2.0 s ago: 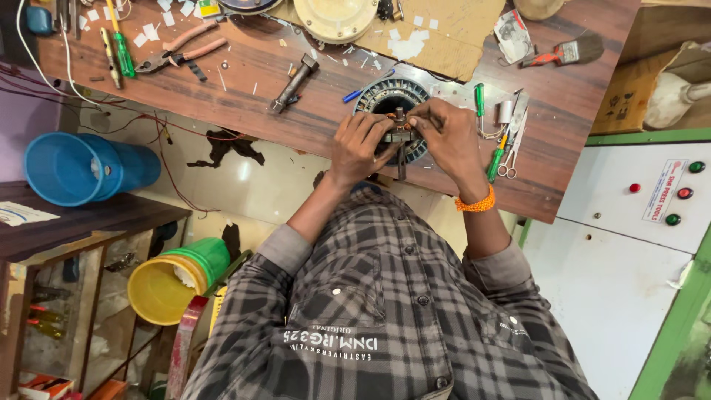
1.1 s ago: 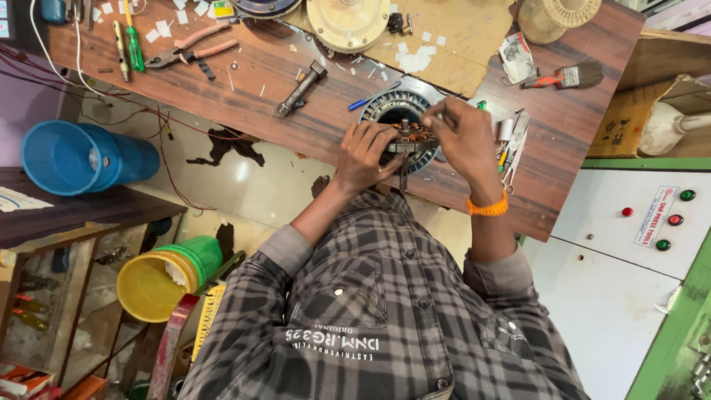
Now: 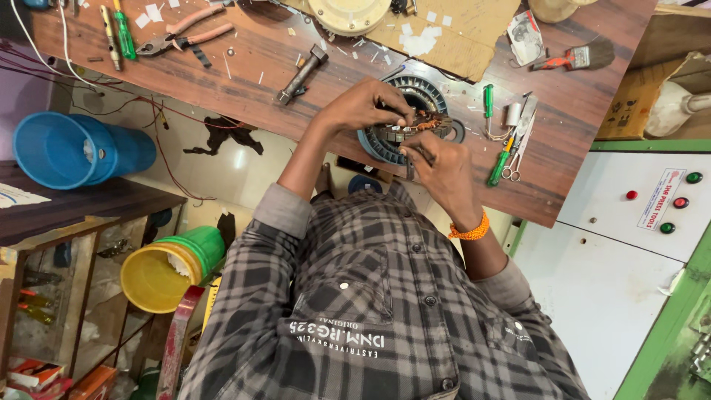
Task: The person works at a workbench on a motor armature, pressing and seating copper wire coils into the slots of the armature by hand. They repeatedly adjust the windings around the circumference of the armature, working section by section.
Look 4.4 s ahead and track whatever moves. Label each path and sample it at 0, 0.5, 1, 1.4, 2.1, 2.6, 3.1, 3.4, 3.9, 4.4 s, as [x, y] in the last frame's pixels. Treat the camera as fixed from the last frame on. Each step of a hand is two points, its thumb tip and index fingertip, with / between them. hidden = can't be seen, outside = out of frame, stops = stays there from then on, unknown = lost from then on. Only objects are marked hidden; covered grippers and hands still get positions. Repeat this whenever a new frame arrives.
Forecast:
motor armature with copper windings: [410, 132] [417, 132] [415, 120] [414, 115] [410, 118] [419, 120] [420, 111] stops
left hand: [403, 126]/[413, 117] [413, 144]/[417, 117] [410, 128]/[407, 108] [410, 125]/[407, 104] [398, 110]/[406, 104] [415, 132]/[416, 107] [415, 122]/[415, 98] [416, 118]/[414, 96] [424, 91]/[413, 79] [400, 106]/[412, 98]
right hand: [402, 148]/[409, 145] [435, 169]/[435, 167] [434, 106]/[437, 105] [430, 64]/[434, 65] [408, 124]/[416, 119] [446, 154]/[447, 152] [438, 95]/[442, 95] [448, 83]/[452, 85] [426, 54]/[434, 53] [415, 134]/[417, 131]

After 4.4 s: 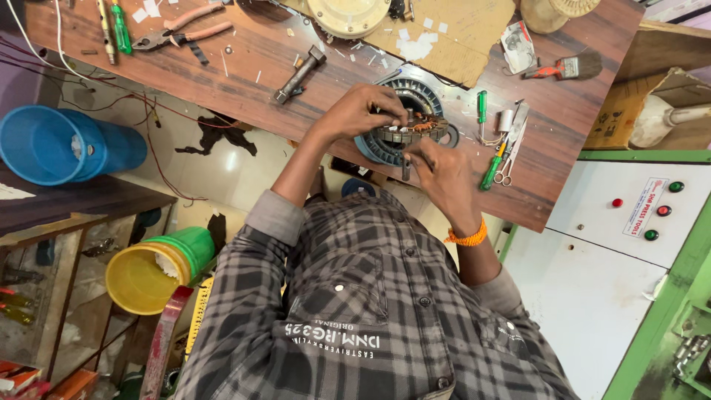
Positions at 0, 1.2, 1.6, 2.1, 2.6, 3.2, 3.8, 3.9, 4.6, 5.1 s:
motor armature with copper windings: [409, 131] [405, 126] [407, 124] [405, 120] [405, 119] [399, 127] [403, 132] [403, 132] [397, 131] [395, 127]
left hand: [394, 125]/[406, 119] [391, 121]/[404, 115] [407, 145]/[400, 110] [400, 129]/[398, 104] [403, 127]/[398, 107] [395, 107]/[402, 104] [395, 126]/[404, 119] [396, 125]/[408, 117] [393, 152]/[395, 115] [388, 141]/[392, 114]
right hand: [408, 155]/[410, 152] [403, 184]/[401, 180] [413, 181]/[413, 178] [444, 126]/[444, 120] [426, 60]/[427, 57] [408, 90]/[411, 86] [407, 160]/[403, 154] [412, 160]/[409, 154] [426, 184]/[425, 180] [422, 135]/[424, 134]

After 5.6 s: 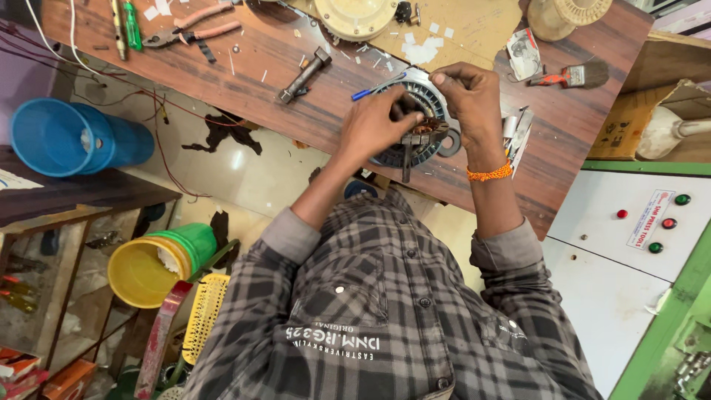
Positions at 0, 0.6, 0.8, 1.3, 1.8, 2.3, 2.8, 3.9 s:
left hand: [418, 121]/[402, 107] [403, 133]/[414, 125] [406, 155]/[407, 133] [407, 149]/[410, 124] [407, 145]/[409, 122] [416, 123]/[411, 107] [405, 132]/[414, 123] [406, 147]/[409, 122]
right hand: [434, 78]/[435, 81] [409, 178]/[405, 174] [415, 192]/[412, 187] [435, 145]/[432, 141] [432, 113]/[429, 111] [424, 95]/[427, 93] [410, 157]/[412, 153] [434, 130]/[436, 129]

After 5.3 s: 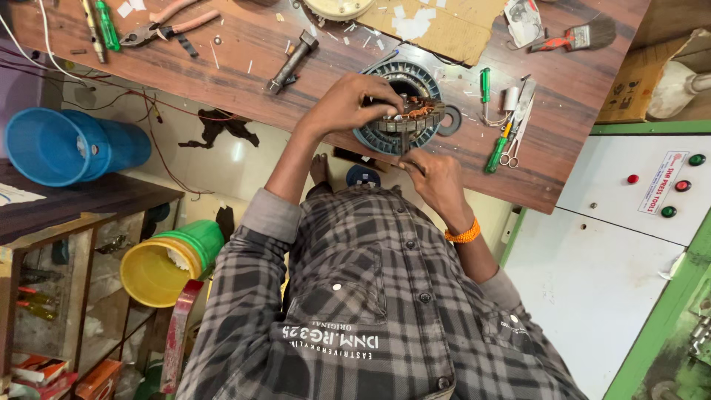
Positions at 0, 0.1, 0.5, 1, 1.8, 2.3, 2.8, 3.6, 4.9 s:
left hand: [395, 115]/[401, 104] [398, 131]/[398, 107] [401, 133]/[401, 106] [408, 127]/[400, 103] [392, 111]/[402, 104] [400, 135]/[403, 109] [402, 132]/[404, 106] [412, 98]/[397, 90] [399, 129]/[399, 104]
right hand: [403, 164]/[405, 159] [414, 167]/[414, 163] [440, 148]/[440, 145] [414, 60]/[421, 59] [406, 137]/[410, 130] [404, 165]/[405, 161] [444, 139]/[446, 135] [419, 65]/[424, 61] [437, 127]/[436, 121]

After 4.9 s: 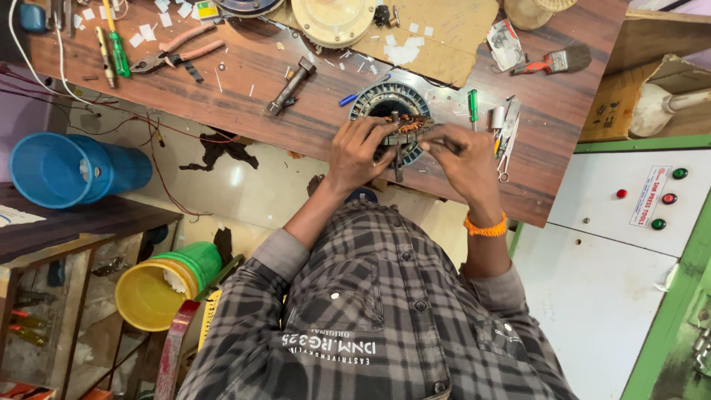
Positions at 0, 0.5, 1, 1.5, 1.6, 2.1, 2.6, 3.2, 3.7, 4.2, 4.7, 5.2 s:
left hand: [393, 148]/[392, 125] [405, 121]/[388, 120] [386, 130]/[395, 122] [393, 156]/[399, 129] [394, 154]/[397, 129] [396, 149]/[392, 127] [401, 152]/[389, 130] [391, 134]/[397, 128] [393, 132]/[403, 124] [398, 152]/[399, 125] [399, 145]/[396, 123] [408, 122]/[411, 109]
right hand: [428, 145]/[427, 140] [409, 89]/[411, 84] [389, 157]/[390, 151] [423, 167]/[424, 164] [434, 161]/[434, 158] [405, 114]/[410, 111] [400, 101]/[415, 96] [394, 157]/[404, 150] [406, 176]/[407, 173] [440, 168]/[437, 166] [413, 101]/[414, 100] [409, 105]/[414, 100]

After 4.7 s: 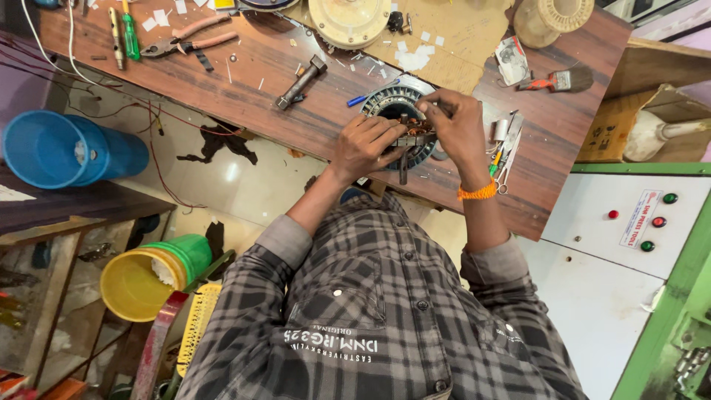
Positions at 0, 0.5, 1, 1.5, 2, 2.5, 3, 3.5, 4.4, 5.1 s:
left hand: [404, 148]/[403, 125] [414, 126]/[418, 113] [402, 143]/[408, 131] [403, 155]/[404, 132] [405, 154]/[398, 131] [405, 142]/[391, 134] [399, 140]/[405, 132] [399, 141]/[406, 132] [393, 152]/[398, 131] [402, 157]/[398, 134]
right hand: [421, 104]/[421, 104] [417, 108]/[422, 104] [407, 173]/[411, 173] [425, 153]/[426, 151] [424, 136]/[422, 134] [409, 109]/[413, 106] [401, 154]/[408, 147] [398, 172]/[399, 169] [417, 139]/[418, 135] [417, 101]/[425, 98]

